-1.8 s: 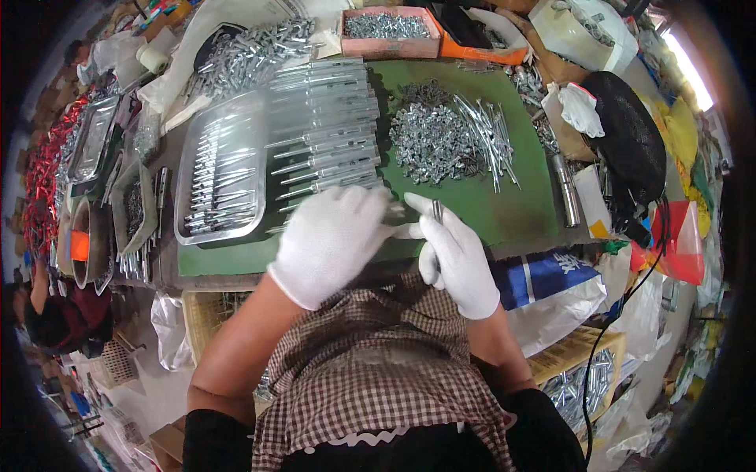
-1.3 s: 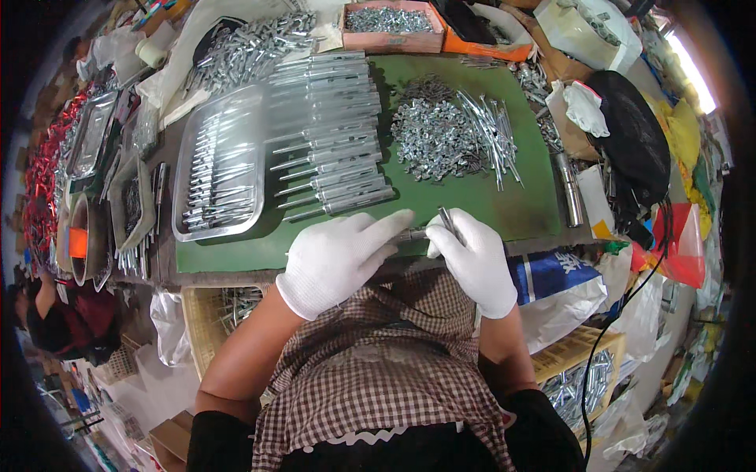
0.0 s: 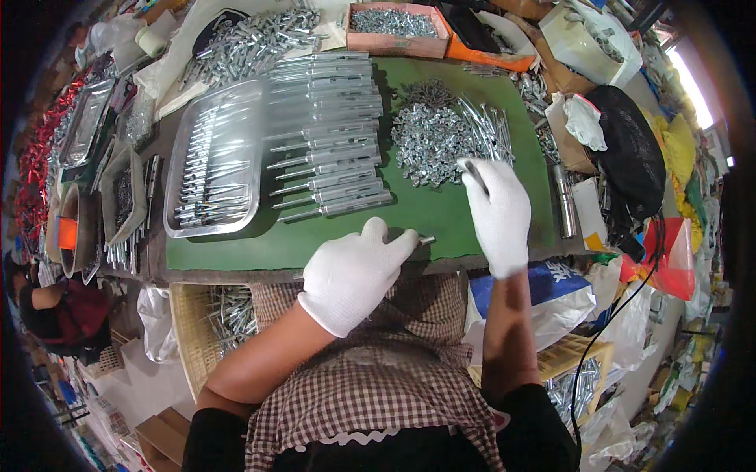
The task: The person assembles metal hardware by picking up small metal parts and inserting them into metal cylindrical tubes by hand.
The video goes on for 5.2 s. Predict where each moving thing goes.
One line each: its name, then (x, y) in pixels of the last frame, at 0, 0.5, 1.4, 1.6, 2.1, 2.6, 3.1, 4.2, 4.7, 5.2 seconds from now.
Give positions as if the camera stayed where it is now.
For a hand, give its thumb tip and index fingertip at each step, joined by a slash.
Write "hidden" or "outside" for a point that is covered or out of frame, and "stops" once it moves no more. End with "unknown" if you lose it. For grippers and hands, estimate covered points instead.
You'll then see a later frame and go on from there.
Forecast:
short metal rod tool: (476, 177) (448, 234) (483, 199) (474, 201) (444, 243) (436, 244) (429, 241) (456, 233) (462, 202) (463, 224)
metal tube with protruding rod: (408, 244) (409, 242) (411, 244) (411, 242) (410, 245) (407, 245) (407, 244) (402, 249) (239, 326) hidden
metal tube with protruding rod: (350, 205) (350, 205) (350, 205) (350, 205) (350, 205) (350, 205) (350, 205) (350, 205) (350, 205) (373, 209)
left hand: (393, 257)/(408, 241) (398, 255)/(409, 239) (399, 254)/(410, 238) (398, 252)/(407, 236) (399, 254)/(409, 236) (400, 256)/(407, 235) (400, 256)/(402, 241) (396, 256)/(398, 240) (254, 323)/(246, 297) (356, 219)/(356, 200)
right hand: (468, 177)/(467, 165) (433, 237)/(438, 224) (468, 200)/(474, 196) (463, 202)/(468, 195) (434, 245)/(435, 236) (436, 246)/(435, 235) (430, 249)/(430, 238) (471, 207)/(438, 243) (456, 194)/(436, 181) (457, 205)/(427, 199)

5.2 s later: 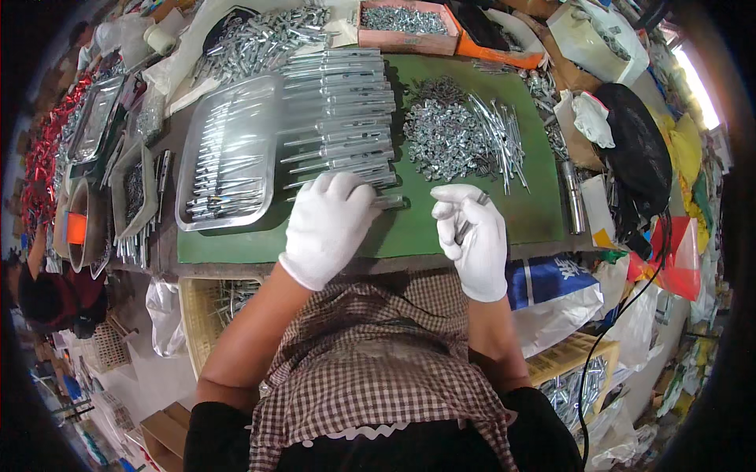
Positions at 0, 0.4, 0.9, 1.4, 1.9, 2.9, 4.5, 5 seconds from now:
short metal rod tool: (471, 216) (453, 212) (458, 221) (466, 193) (442, 226) (444, 229) (468, 188) (459, 194)
metal tube with protruding rod: (383, 202) (409, 229) (413, 236) (418, 230) (413, 233) (412, 233) (247, 311) hidden
left hand: (366, 213)/(366, 194) (392, 243)/(399, 212) (395, 245)/(414, 227) (399, 240)/(413, 222) (401, 240)/(412, 224) (404, 242)/(409, 227) (256, 309)/(248, 284) (367, 200)/(369, 181)
right hand: (465, 198)/(436, 192) (440, 212)/(416, 210) (438, 222)/(437, 231) (459, 192)/(466, 185) (430, 230)/(431, 216) (436, 233)/(437, 223) (464, 182)/(445, 181) (455, 181)/(427, 166)

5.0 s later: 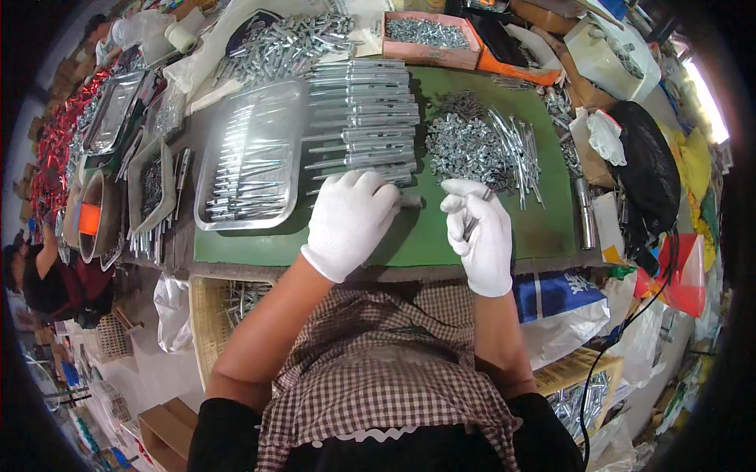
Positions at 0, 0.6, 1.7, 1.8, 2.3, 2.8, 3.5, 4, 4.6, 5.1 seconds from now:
short metal rod tool: (478, 209) (468, 224) (480, 168) (473, 163) (476, 169) (458, 244) (466, 226) (453, 242) (495, 207) (477, 229)
metal tube with protruding rod: (402, 202) (424, 234) (433, 239) (434, 239) (436, 240) (430, 246) (434, 243) (429, 246) (434, 242) (426, 243)
left hand: (388, 210)/(391, 192) (408, 246)/(420, 219) (417, 247)/(428, 237) (417, 247)/(429, 236) (421, 248)/(431, 236) (420, 252)/(429, 240) (422, 253)/(429, 241) (422, 257)/(421, 248) (413, 255)/(431, 236) (413, 256)/(416, 244)
right hand: (475, 195)/(449, 180) (457, 224)/(440, 228) (477, 172)/(478, 167) (470, 168)/(473, 158) (472, 174)/(475, 167) (450, 242)/(451, 233) (462, 229)/(456, 217) (451, 248)/(450, 231) (506, 191)/(470, 205) (465, 217)/(458, 241)

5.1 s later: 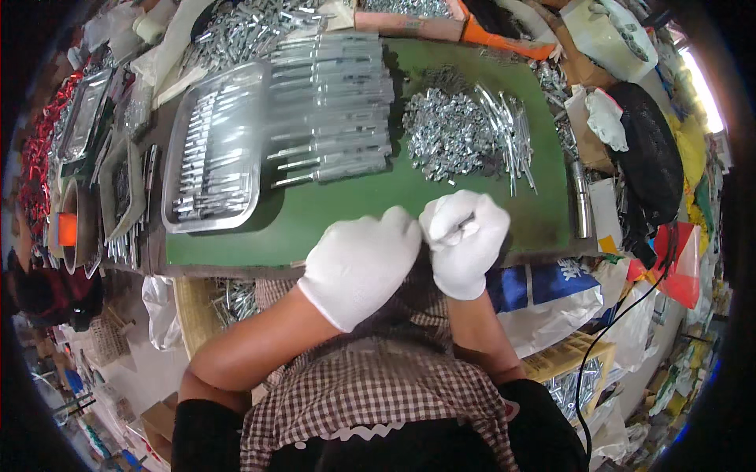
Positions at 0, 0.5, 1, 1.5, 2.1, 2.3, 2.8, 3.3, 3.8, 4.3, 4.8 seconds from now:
short metal rod tool: (464, 221) (473, 208) (459, 202) (456, 204) (465, 220) (467, 218) (450, 152) (473, 191) (455, 232) (479, 204) (433, 256)
metal tube with protruding rod: (408, 234) (238, 320) hidden hidden hidden hidden hidden hidden hidden hidden hidden
metal tube with protruding rod: (347, 171) (347, 171) (379, 175) (418, 220) (420, 227) (423, 226) (417, 239) (418, 238) (413, 240) (419, 240) (420, 235)
left hand: (394, 247)/(397, 234) (252, 318)/(240, 293) (367, 183)/(366, 163) (403, 234)/(410, 208) (395, 232)/(419, 215) (399, 232)/(419, 213) (393, 249)/(410, 233) (400, 249)/(413, 233) stops
right hand: (450, 207)/(442, 234) (502, 177)/(460, 208) (447, 195)/(422, 182) (443, 202)/(419, 204) (437, 225)/(434, 221) (438, 225)/(436, 221) (453, 153)/(443, 141) (450, 197)/(449, 190) (434, 243)/(437, 228) (461, 207)/(460, 195) (426, 259)/(427, 248)

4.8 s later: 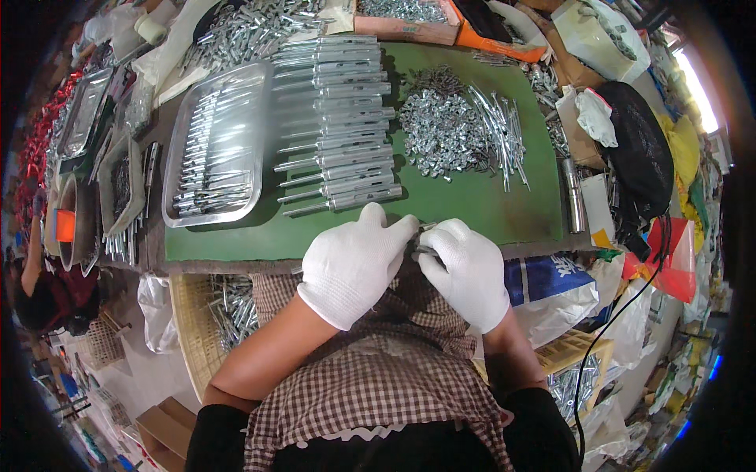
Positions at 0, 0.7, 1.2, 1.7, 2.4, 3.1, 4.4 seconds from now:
short metal rod tool: (429, 251) (439, 235) (472, 189) (462, 237) (468, 200) (480, 202) (455, 213)
metal tube with protruding rod: (359, 198) (359, 198) (359, 198) (359, 198) (359, 198) (359, 198) (410, 228)
left hand: (398, 243)/(409, 225) (398, 244)/(409, 224) (399, 244)/(410, 228) (405, 245)/(414, 228) (393, 248)/(413, 223) (402, 239)/(404, 221) (385, 246)/(395, 218)
right hand: (422, 255)/(424, 243) (428, 237)/(430, 227) (459, 189)/(465, 184) (441, 237)/(442, 228) (448, 195)/(441, 199) (502, 179)/(468, 218) (440, 216)/(422, 218)

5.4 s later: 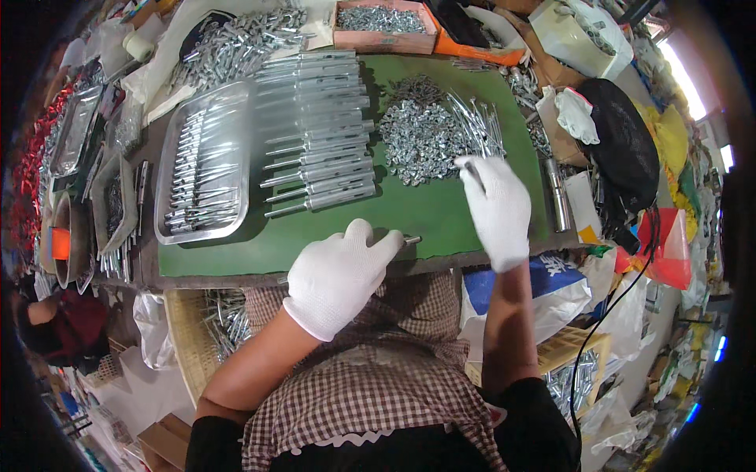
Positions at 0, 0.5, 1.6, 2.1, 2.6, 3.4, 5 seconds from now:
short metal rod tool: (475, 176) (460, 147) (453, 178) (453, 200) (423, 239) (448, 221) (459, 207)
left hand: (378, 256)/(394, 238) (380, 251)/(394, 236) (385, 251)/(394, 236) (384, 253)/(393, 236) (385, 254)/(394, 236) (376, 259)/(387, 239) (397, 245)/(388, 229)
right hand: (462, 173)/(461, 167) (460, 152)/(462, 142) (443, 181)/(450, 173) (439, 204)/(444, 195) (416, 244)/(418, 236) (452, 200)/(430, 235) (486, 180)/(452, 214)

